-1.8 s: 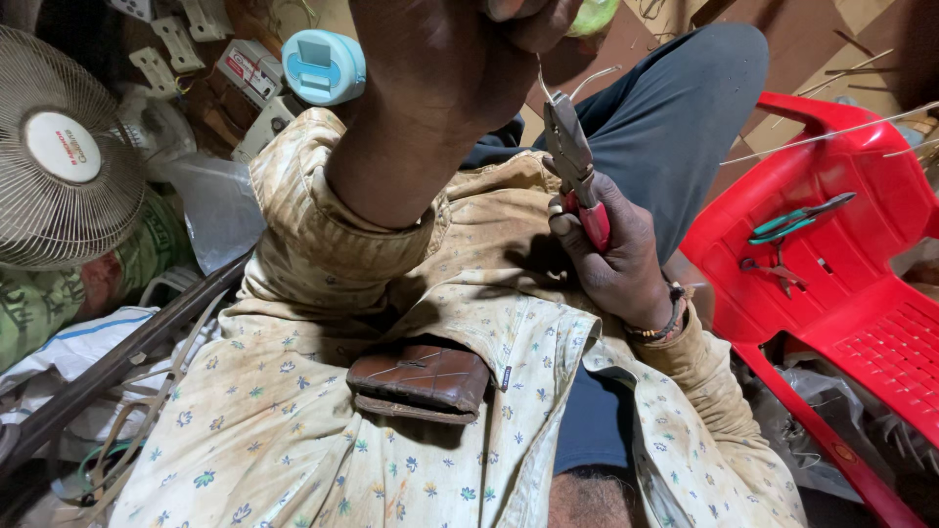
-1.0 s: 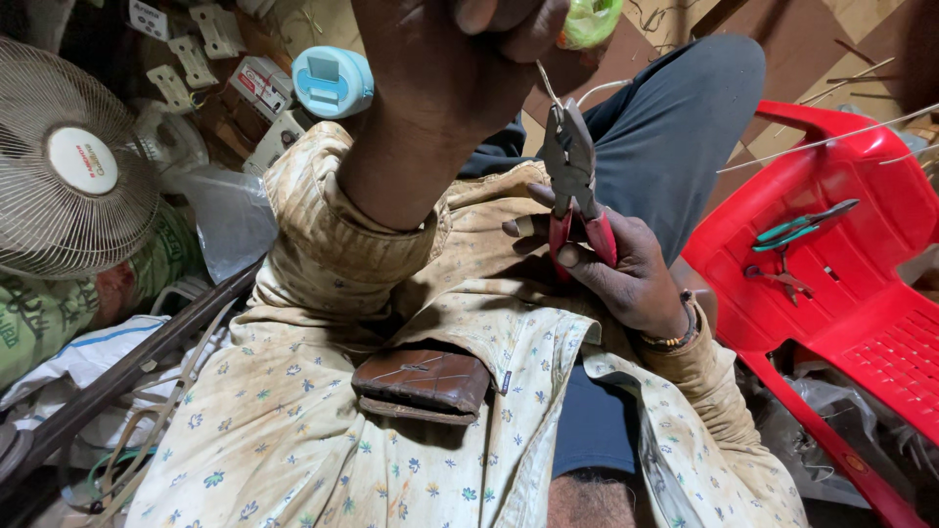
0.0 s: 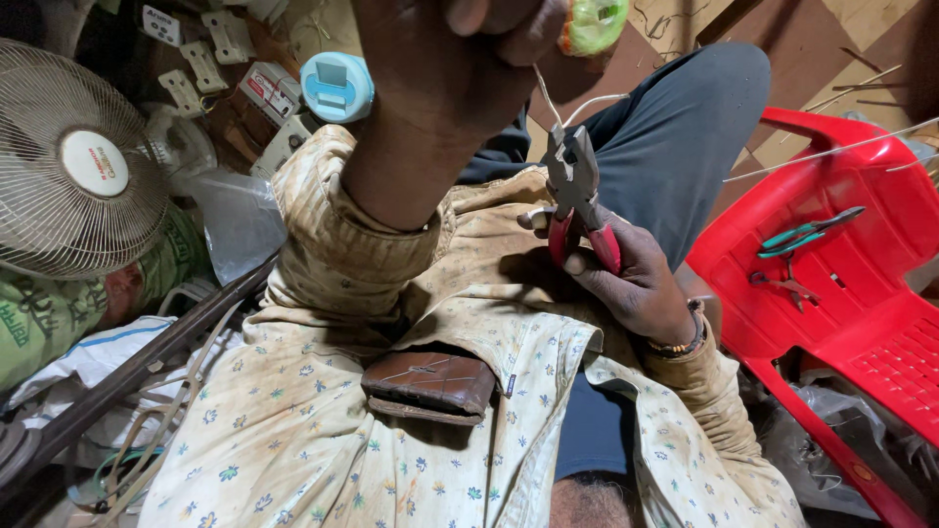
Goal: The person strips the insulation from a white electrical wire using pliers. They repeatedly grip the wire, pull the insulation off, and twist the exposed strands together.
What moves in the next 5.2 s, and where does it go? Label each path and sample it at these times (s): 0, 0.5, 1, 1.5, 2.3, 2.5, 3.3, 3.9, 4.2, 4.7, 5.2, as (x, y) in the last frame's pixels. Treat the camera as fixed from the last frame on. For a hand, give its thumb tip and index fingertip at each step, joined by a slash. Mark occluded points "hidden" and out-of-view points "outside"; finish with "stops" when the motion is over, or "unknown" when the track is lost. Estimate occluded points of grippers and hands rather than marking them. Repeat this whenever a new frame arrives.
red-handled pliers: (575, 194) (586, 191) (587, 191) (585, 193) (583, 190) (586, 190) (585, 191) (571, 185) (588, 188) (583, 199) (597, 187)
white electrical wire: (543, 88) (533, 83) (545, 92) (545, 93) (544, 99) (545, 94) (522, 57) outside outside outside outside
left hand: outside/(437, 8) outside/(391, 6) outside/(404, 18) outside/(417, 29) outside/(409, 30) outside/(412, 24) (617, 94)/(604, 85) (557, 97)/(563, 63) (539, 109)/(541, 74) (548, 108)/(553, 79) (556, 98)/(562, 72)
right hand: (567, 265)/(554, 207) (563, 246)/(569, 212) (564, 258)/(560, 215) (563, 250)/(566, 202) (563, 248)/(562, 209) (565, 247)/(568, 199) (569, 219)/(588, 170) (589, 238)/(587, 173) (582, 233)/(591, 176) (566, 257)/(564, 205) (581, 239)/(596, 174)

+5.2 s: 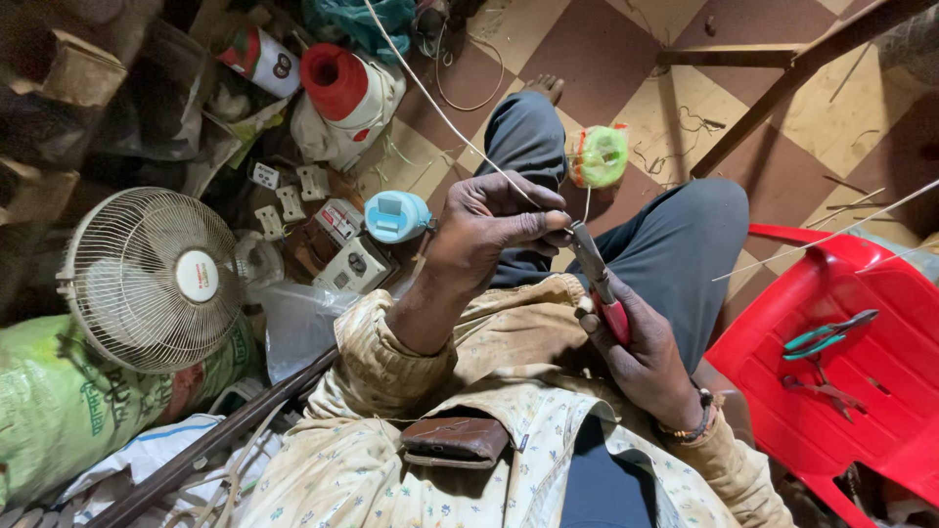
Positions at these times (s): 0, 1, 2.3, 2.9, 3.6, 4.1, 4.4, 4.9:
white electrical wire: (464, 139) (474, 157) (428, 168) (426, 168) (414, 175) (425, 185) (439, 193) (483, 186)
left hand: (550, 216)/(554, 199) (567, 230)/(566, 212) (571, 231)/(567, 204) (564, 219)/(561, 203) (561, 208)/(560, 192) (551, 206)/(536, 191) (549, 215)/(550, 188) (548, 215)/(557, 195)
right hand: (586, 321)/(593, 269) (591, 309)/(591, 279) (599, 322)/(592, 274) (587, 317)/(587, 278) (579, 317)/(586, 283) stops

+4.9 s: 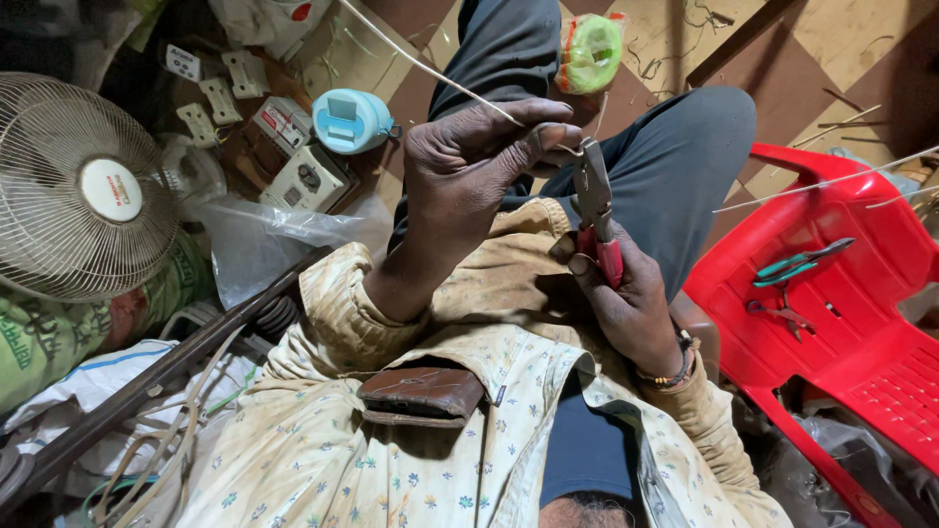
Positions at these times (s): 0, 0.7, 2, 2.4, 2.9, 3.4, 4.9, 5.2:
red-handled pliers: (596, 208) (611, 204) (565, 214) (568, 218) (618, 196) (606, 201) (610, 191) (598, 183)
white electrical wire: (462, 89) (486, 99) (481, 155) (471, 130) (405, 56) (407, 137) (422, 191) (416, 156)
left hand: (546, 135)/(558, 107) (544, 140)/(553, 115) (271, 55)/(370, 115) (252, 18)/(340, 65) (499, 103)/(495, 84) (540, 128)/(540, 112) (573, 153)/(573, 134) (562, 136)/(561, 116)
right hand: (575, 260)/(573, 223) (583, 252)/(589, 208) (551, 259)/(564, 207) (553, 263)/(562, 210) (589, 252)/(595, 200) (579, 260)/(581, 203) (586, 252)/(586, 208) (576, 246)/(582, 189)

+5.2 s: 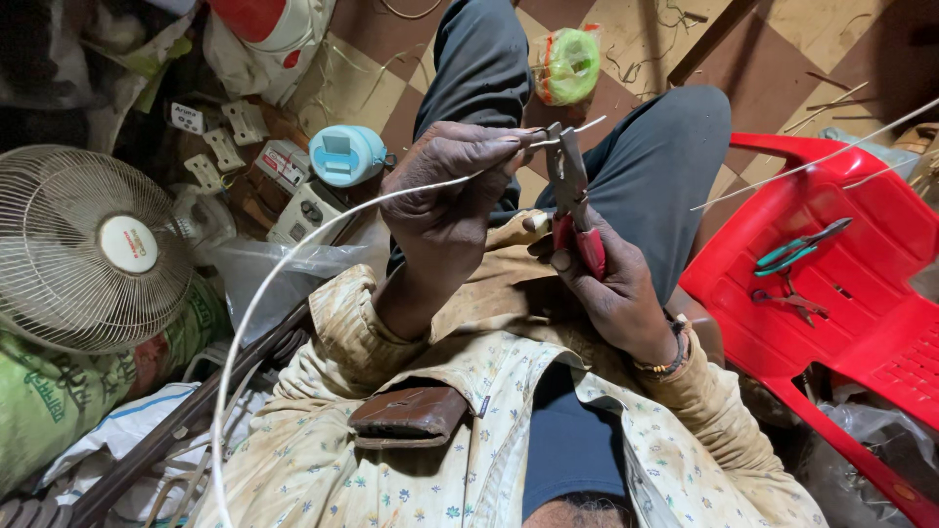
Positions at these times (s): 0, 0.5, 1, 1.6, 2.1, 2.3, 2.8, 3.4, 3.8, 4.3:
red-handled pliers: (571, 198) (564, 192) (560, 191) (563, 198) (557, 200) (561, 194) (564, 196) (569, 196) (589, 191) (584, 198)
white electrical wire: (381, 199) (363, 188) (358, 183) (371, 193) (378, 189) (364, 164) (374, 171) (373, 211) (353, 213) (357, 195)
left hand: (518, 164)/(512, 147) (512, 154)/(506, 135) (510, 151)/(501, 138) (517, 160)/(508, 143) (506, 158)/(496, 154) (496, 151)/(486, 145) (508, 145)/(503, 139) (516, 161)/(506, 152) (512, 166)/(498, 165) (471, 184)/(456, 175)
right hand: (557, 261)/(557, 206) (546, 250)/(554, 193) (544, 245)/(549, 191) (548, 242)/(546, 206) (544, 241)/(546, 207) (547, 241)/(545, 197) (546, 234)/(545, 206) (551, 231)/(560, 189) (555, 227)/(562, 203) (552, 241)/(565, 198)

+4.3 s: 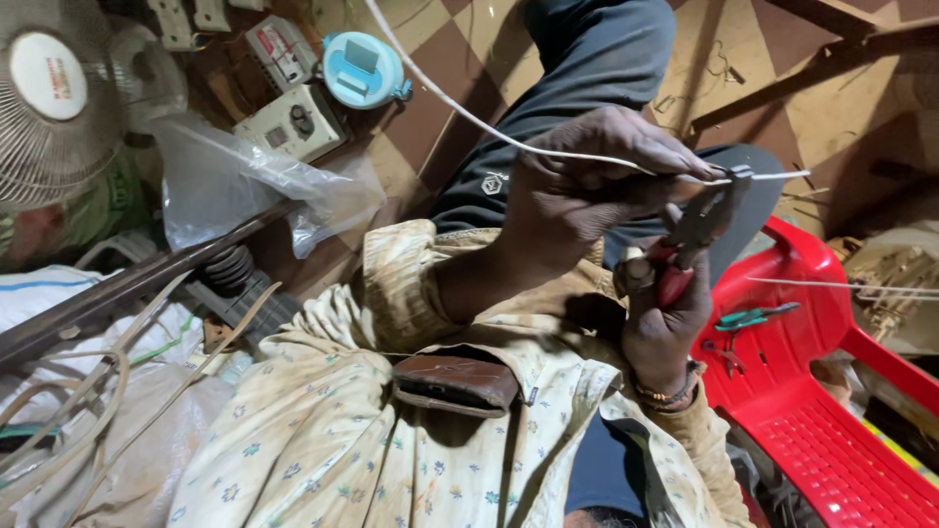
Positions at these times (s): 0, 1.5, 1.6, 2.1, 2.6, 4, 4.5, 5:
red-handled pliers: (695, 235) (676, 248) (679, 246) (680, 261) (652, 248) (623, 217) stops
white electrical wire: (521, 147) (597, 134) (598, 134) (650, 166) (632, 215) hidden hidden hidden
left hand: (675, 194)/(669, 177) (615, 161)/(618, 150) (619, 166)/(622, 156) (663, 204)/(666, 174) (698, 241)/(705, 226) (581, 160)/(567, 162) (592, 162)/(580, 166) unknown
right hand: (640, 263)/(672, 226) (632, 288)/(651, 234) (636, 289)/(654, 236) (640, 295)/(653, 250) (625, 285)/(658, 245) (597, 243)/(608, 213) (610, 242)/(627, 205) (605, 244)/(625, 206)

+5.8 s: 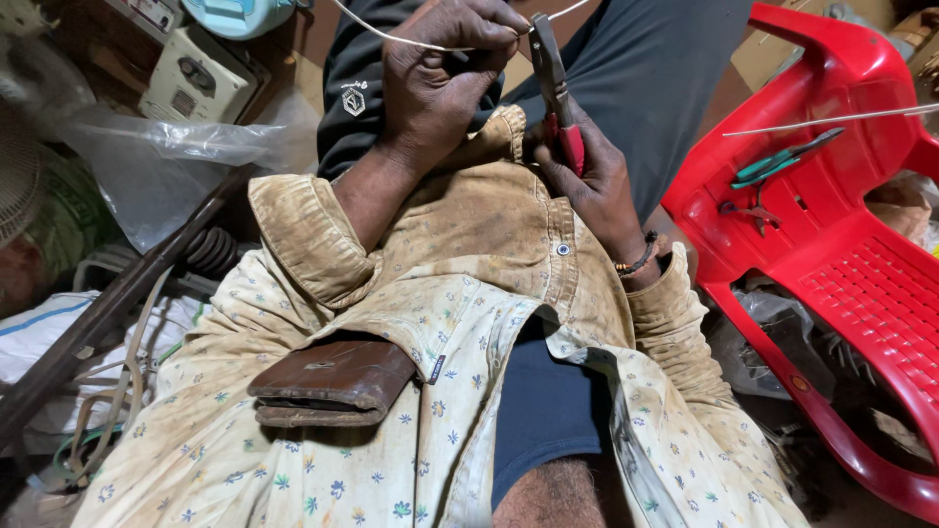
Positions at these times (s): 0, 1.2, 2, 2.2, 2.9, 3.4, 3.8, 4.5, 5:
red-handled pliers: (556, 92) (558, 96) (555, 111) (592, 107) (623, 150) (648, 166) (655, 159) (636, 122) (635, 126)
white electrical wire: (425, 45) (415, 28) outside outside (427, 20) (589, 111) (595, 105) (564, 97) (568, 100)
left hand: (510, 45)/(505, 39) (504, 32)/(497, 17) (499, 48)/outside (515, 56)/(516, 1) (552, 139)/(565, 105) (553, 129)/(564, 101) (554, 127)/(566, 110) (544, 130)/(553, 117) (542, 132)/(550, 105)
right hand: (539, 154)/(560, 86) (557, 158)/(565, 97) (574, 180)/(567, 100) (592, 176)/(589, 103) (583, 209)/(602, 131) (585, 200)/(640, 120) (586, 202)/(644, 141) (590, 159)/(620, 111) (580, 171)/(603, 119)

